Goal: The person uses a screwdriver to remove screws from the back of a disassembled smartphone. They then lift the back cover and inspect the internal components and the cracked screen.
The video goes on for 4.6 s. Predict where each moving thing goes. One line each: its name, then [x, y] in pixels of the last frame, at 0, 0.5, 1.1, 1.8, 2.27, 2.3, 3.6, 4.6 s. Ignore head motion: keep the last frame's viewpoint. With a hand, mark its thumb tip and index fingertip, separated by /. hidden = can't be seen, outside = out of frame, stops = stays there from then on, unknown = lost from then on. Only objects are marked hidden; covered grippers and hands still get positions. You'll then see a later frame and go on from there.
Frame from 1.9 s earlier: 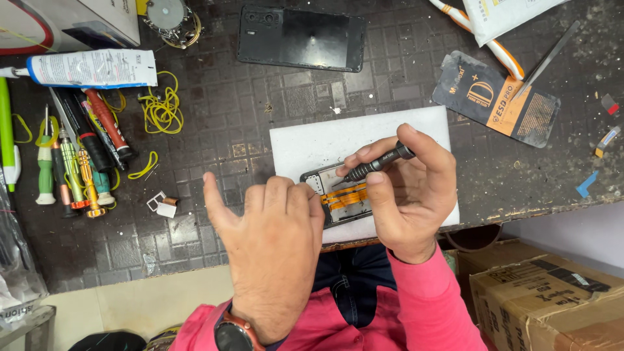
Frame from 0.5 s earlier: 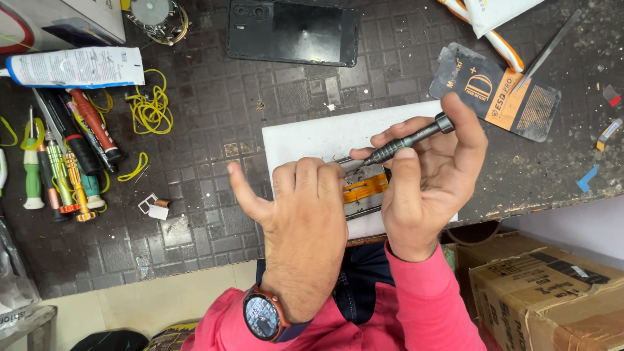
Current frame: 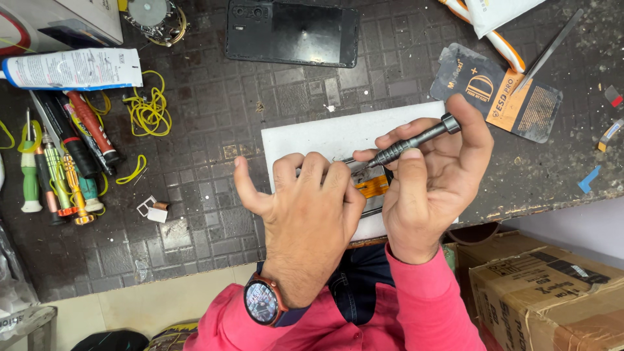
dark metal precision screwdriver: [408, 144] [430, 142] [339, 176] [319, 182] [311, 178] [312, 176] hidden hidden
opened smartphone with orange flex cables: [369, 185] [367, 184] [356, 188] [356, 186] [355, 185] [356, 184] stops
left hand: [348, 180]/[338, 182] [346, 184]/[337, 181] [334, 232]/[288, 171] [330, 231]/[290, 172] [333, 227]/[291, 171] stops
right hand: [411, 145]/[459, 101] [427, 145]/[482, 106] [333, 181]/[352, 152] [320, 182]/[331, 165] [311, 184]/[324, 167] [311, 181]/[325, 162] [296, 180]/[284, 159] [322, 173]/[293, 160]

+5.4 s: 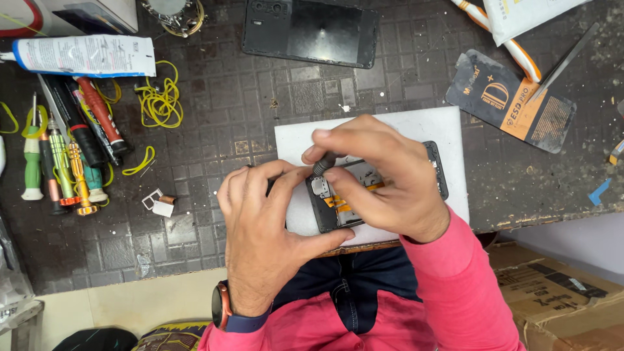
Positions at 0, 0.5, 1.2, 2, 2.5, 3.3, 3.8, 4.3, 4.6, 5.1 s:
dark metal precision screwdriver: [325, 162] [367, 147] [360, 184] [331, 178] [310, 175] [337, 165] [352, 160] [456, 168] [524, 153] [515, 152]
opened smartphone with orange flex cables: [374, 187] [367, 191] [375, 190] [378, 190] [375, 189] [375, 190] [361, 194] [373, 190] [383, 188] [383, 188]
left hand: [349, 232]/[304, 170] [348, 235]/[309, 172] [347, 234]/[309, 173] [340, 229]/[301, 174] [345, 231]/[303, 178] [344, 230]/[303, 175] [343, 235]/[305, 173] [311, 191]/[304, 182] [311, 188]/[304, 185] [314, 177]/[302, 181]
right hand: [331, 173]/[322, 136] [367, 159]/[389, 120] [356, 191]/[387, 170] [324, 190]/[286, 169] [301, 175]/[311, 144] [337, 192]/[321, 176] [346, 173]/[369, 133] [444, 170]/[521, 149] [518, 156]/[601, 138] [513, 154]/[579, 127]

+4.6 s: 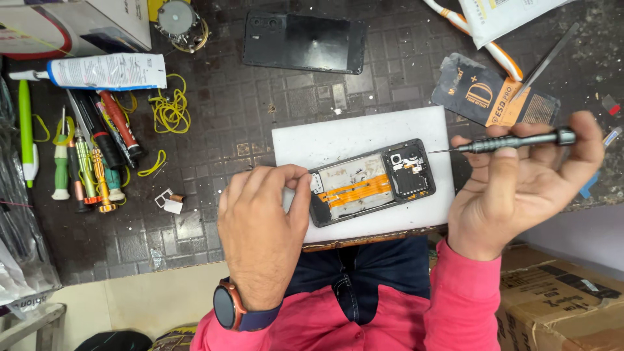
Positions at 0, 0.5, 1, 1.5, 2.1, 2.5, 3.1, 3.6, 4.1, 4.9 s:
dark metal precision screwdriver: [507, 142] [497, 142] [487, 141] [486, 141] [486, 141] [484, 142] [485, 141] [487, 140] [485, 139] [491, 139]
left hand: [304, 181]/[298, 178] [308, 171]/[297, 175] [306, 181]/[298, 176] [309, 177]/[302, 176] [303, 185]/[302, 178] [303, 188]/[298, 173] [308, 185]/[305, 173] [343, 171]/[338, 162] [355, 231]/[315, 157] [362, 223]/[315, 166]
right hand: [501, 145]/[580, 124] [495, 143]/[557, 114] [488, 143]/[546, 114] [488, 142]/[543, 116] [485, 143]/[535, 116] [484, 143]/[536, 115] [485, 141]/[535, 118] [486, 141]/[535, 115] [485, 142]/[535, 111] [494, 140]/[548, 107]

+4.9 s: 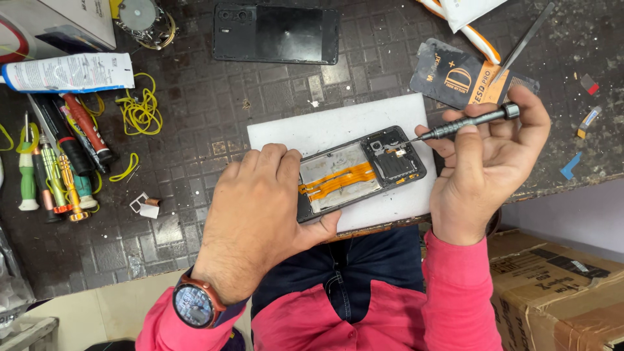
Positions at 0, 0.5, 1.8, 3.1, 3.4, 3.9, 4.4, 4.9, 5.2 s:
dark metal precision screwdriver: [464, 124] [474, 122] [475, 121] [471, 125] [494, 131] stops
opened smartphone with orange flex cables: [357, 174] [357, 171] [359, 173] [357, 175] [354, 174] [342, 176] [342, 172] [347, 161] [344, 158]
left hand: [340, 217]/[289, 162] [340, 217]/[288, 161] [343, 218]/[291, 166] [339, 222]/[297, 162] [335, 215]/[292, 166] [332, 217]/[298, 146] [325, 214]/[294, 148] [325, 209]/[289, 147] [317, 205]/[285, 147]
right hand: [467, 124]/[517, 87] [476, 121]/[530, 89] [479, 120]/[528, 95] [476, 123]/[523, 98] [495, 127]/[548, 108] [490, 128]/[540, 104] [496, 128]/[546, 108] [498, 130]/[546, 108] [495, 134]/[546, 110]

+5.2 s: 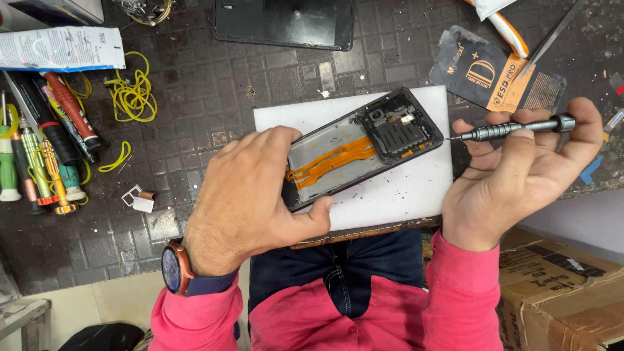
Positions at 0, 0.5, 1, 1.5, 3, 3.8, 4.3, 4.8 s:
dark metal precision screwdriver: [511, 129] [515, 169] [420, 121] [439, 69] [325, 59] [506, 2] [496, 28] [552, 40]
opened smartphone with orange flex cables: [355, 152] [372, 149] [381, 110] [387, 80] outside [427, 4] outside [485, 5]
white foam pad: [355, 162] [355, 162] [341, 187] [329, 187] stops
left hand: [325, 201]/[292, 138] [364, 197]/[306, 152] [406, 161]/[331, 144] [390, 191]/[326, 145] [361, 186]/[343, 161] [336, 183]/[339, 172] stops
right hand: [518, 132]/[576, 109] [530, 146]/[543, 122] [398, 128]/[389, 133] [420, 77]/[419, 85] [339, 19]/[339, 22] [472, 6]/[466, 23] [466, 17]/[472, 26] [518, 26]/[507, 42]

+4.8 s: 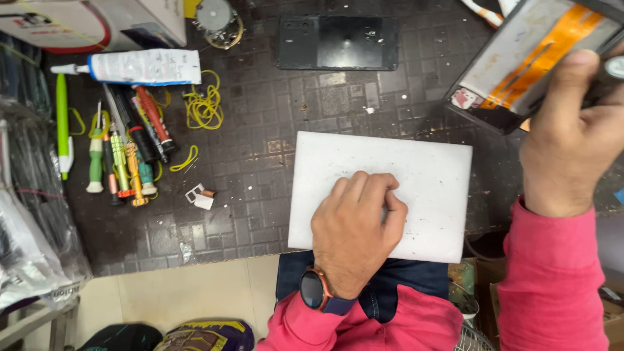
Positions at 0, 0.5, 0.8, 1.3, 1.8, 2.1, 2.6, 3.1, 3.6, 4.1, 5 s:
dark metal precision screwdriver: [606, 78] [526, 105] [518, 90] [576, 98] [596, 102] [595, 104] [600, 104] [620, 101] outside [618, 102] [600, 99]
opened smartphone with orange flex cables: [541, 44] [485, 74] [480, 72] [549, 58] [572, 56] [567, 58] [572, 56] [584, 56] [584, 59] [572, 64] [537, 74]
white foam pad: [380, 196] [380, 196] [380, 196] [382, 188] [381, 184] [372, 168] [372, 172] [372, 172] [372, 172] [372, 172] [387, 192]
left hand: [387, 193]/[389, 184] [390, 194]/[393, 185] [390, 195]/[392, 186] [425, 180]/[410, 135] [434, 153]/[398, 98] [411, 120]/[383, 79] [386, 87]/[373, 88] [382, 79]/[367, 82] [394, 83]/[384, 84] [386, 69]/[367, 75] [359, 171]/[321, 134]
right hand: [573, 64]/[561, 77] [498, 88]/[509, 90] [490, 76]/[501, 78] [554, 75]/[562, 76] [577, 76]/[578, 87] [577, 79]/[575, 94] [584, 78]/[581, 95] [601, 81]/[593, 94] [605, 85]/[597, 95] [601, 75]/[591, 97] [580, 80]/[558, 94]

